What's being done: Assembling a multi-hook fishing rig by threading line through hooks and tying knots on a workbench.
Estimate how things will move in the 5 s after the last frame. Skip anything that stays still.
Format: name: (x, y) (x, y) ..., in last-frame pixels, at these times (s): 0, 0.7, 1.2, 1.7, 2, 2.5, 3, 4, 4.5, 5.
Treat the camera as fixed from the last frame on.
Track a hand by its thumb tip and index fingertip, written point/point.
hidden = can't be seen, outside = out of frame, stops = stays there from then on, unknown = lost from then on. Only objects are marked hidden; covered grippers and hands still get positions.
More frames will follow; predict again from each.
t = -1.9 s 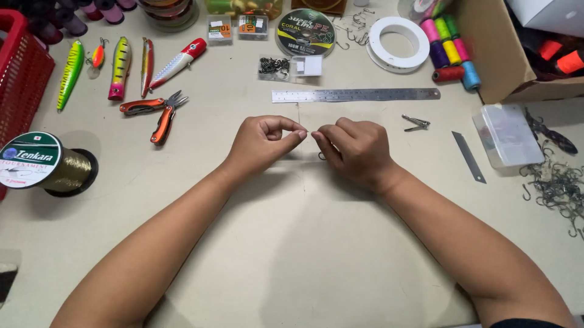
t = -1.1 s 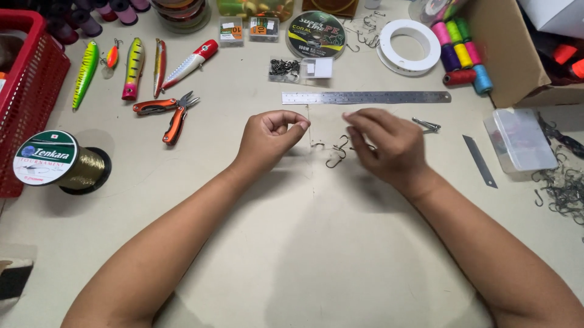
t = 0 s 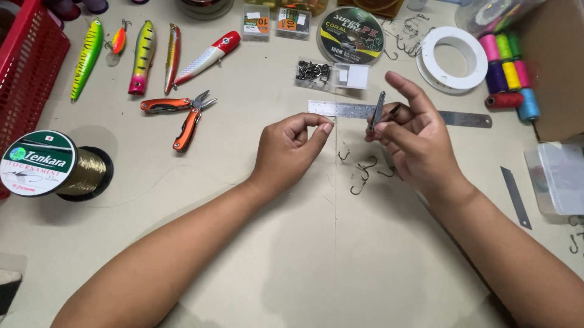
silver nail clipper: (376, 117) (361, 128) (358, 141) (357, 138) (356, 141) (356, 144) (356, 145) (455, 121) (470, 174) (470, 174)
fishing line rig with several tied hooks: (365, 171) (357, 168) (356, 174) (355, 175) (355, 175) (354, 175) (353, 175) (363, 169) (369, 175) (370, 185)
left hand: (327, 127)/(328, 130) (327, 132)/(331, 130) (329, 140)/(333, 136) (332, 143)/(335, 139) (330, 142)/(336, 140) (331, 143)/(336, 140) (332, 143)/(336, 139) (330, 142)/(332, 141) (332, 144)/(332, 143) (333, 155)/(337, 151)
right hand: (379, 127)/(389, 76) (356, 140)/(376, 117) (353, 154)/(373, 133) (352, 149)/(371, 128) (350, 152)/(370, 131) (351, 152)/(363, 137) (351, 153)/(361, 139) (439, 126)/(473, 83) (437, 168)/(437, 165) (387, 131)/(380, 134)

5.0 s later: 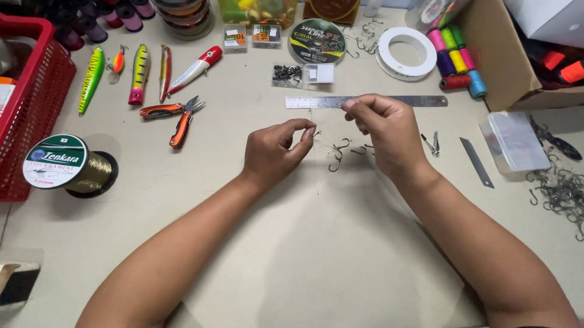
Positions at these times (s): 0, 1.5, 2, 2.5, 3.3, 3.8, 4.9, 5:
fishing line rig with several tied hooks: (341, 152) (379, 192) (352, 177) (352, 175) (354, 174) (352, 176) (347, 174) (348, 173)
single black fishing hook: hidden hidden hidden hidden (298, 52) (311, 75) (321, 104) (321, 104)
left hand: (308, 131)/(311, 127) (327, 167)/(331, 168) (266, 83)/(272, 67) (297, 62)/(302, 57) (291, 52)/(294, 48) (304, 76)/(306, 71) (315, 106)/(317, 103) (315, 106)/(318, 102)
right hand: (348, 103)/(343, 107) (441, 99)/(436, 103) (330, 110)/(327, 108) (331, 112)/(325, 111) (332, 113)/(326, 112) (330, 112)/(325, 112) (327, 114)/(323, 119) (325, 114)/(321, 117)

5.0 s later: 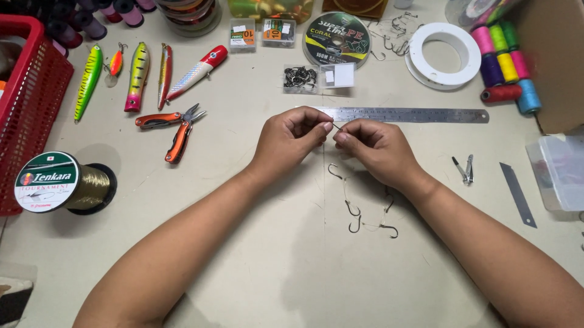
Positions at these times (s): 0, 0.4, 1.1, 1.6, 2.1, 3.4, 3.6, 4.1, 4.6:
right hand: (338, 136)/(333, 139) (341, 137)/(339, 123) (382, 106)/(372, 101) (354, 123)/(355, 103) (352, 122)/(351, 115) (343, 135)/(340, 127) stops

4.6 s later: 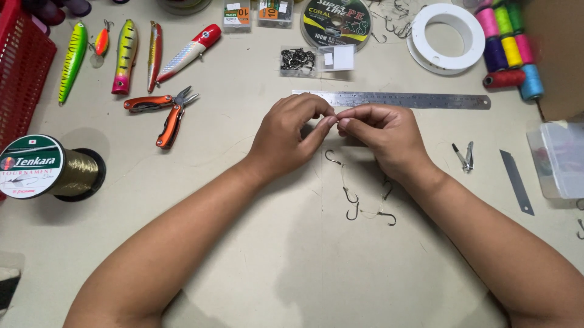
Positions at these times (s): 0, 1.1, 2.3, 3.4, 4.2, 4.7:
left hand: (331, 119)/(333, 114) (335, 133)/(340, 123) (328, 121)/(332, 116) (324, 115)/(326, 111) (327, 117)/(334, 111) (337, 124)/(340, 102)
right hand: (342, 122)/(337, 116) (346, 131)/(350, 87) (339, 126)/(341, 120) (362, 115)/(363, 118) (346, 124)/(345, 112) (345, 124)/(345, 121)

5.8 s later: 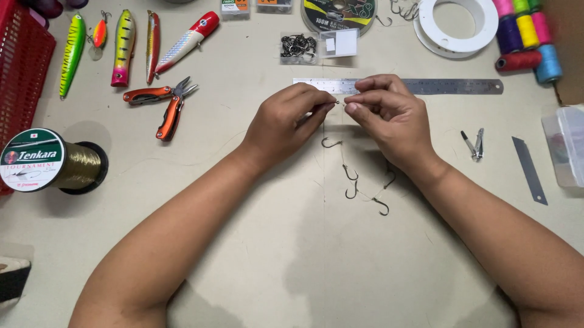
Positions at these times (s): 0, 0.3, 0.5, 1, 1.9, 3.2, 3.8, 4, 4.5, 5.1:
left hand: (326, 106)/(333, 99) (327, 109)/(335, 100) (328, 108)/(335, 100) (328, 109)/(333, 101) (332, 116)/(336, 108) (335, 118)/(335, 110) (334, 116)/(344, 112) (335, 117)/(344, 114) (337, 118)/(341, 114) (330, 110)/(331, 104)
right hand: (351, 107)/(351, 97) (351, 108)/(351, 102) (350, 110)/(350, 104) (350, 110)/(348, 96) (347, 114)/(349, 112) (344, 114)/(346, 112) (349, 117)/(349, 113) (349, 117)/(349, 113) (349, 117)/(350, 112) (347, 114)/(349, 102)

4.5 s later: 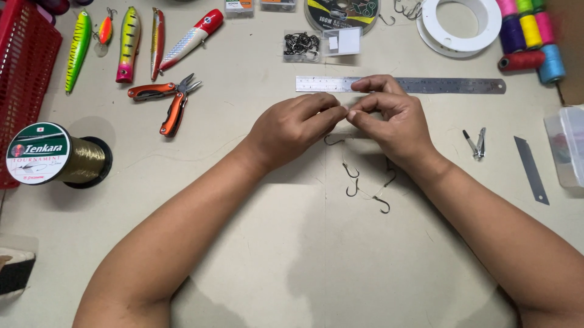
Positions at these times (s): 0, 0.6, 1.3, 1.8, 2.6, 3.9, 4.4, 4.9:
single black fishing hook: hidden (337, 106) (336, 106) (337, 102) (340, 112) (339, 121) (343, 122) (344, 114)
left hand: (339, 115)/(343, 111) (332, 107)/(333, 101) (331, 107)/(332, 104) (332, 107)/(332, 102) (331, 115)/(335, 111) (337, 124)/(338, 124) (337, 122)/(336, 125) (332, 115)/(335, 117)
right hand: (351, 114)/(352, 110) (349, 111)/(351, 100) (348, 115)/(349, 108) (345, 116)/(347, 110) (347, 110)/(348, 111) (339, 119)/(341, 116) (348, 108)/(350, 106) (351, 109)/(350, 111)

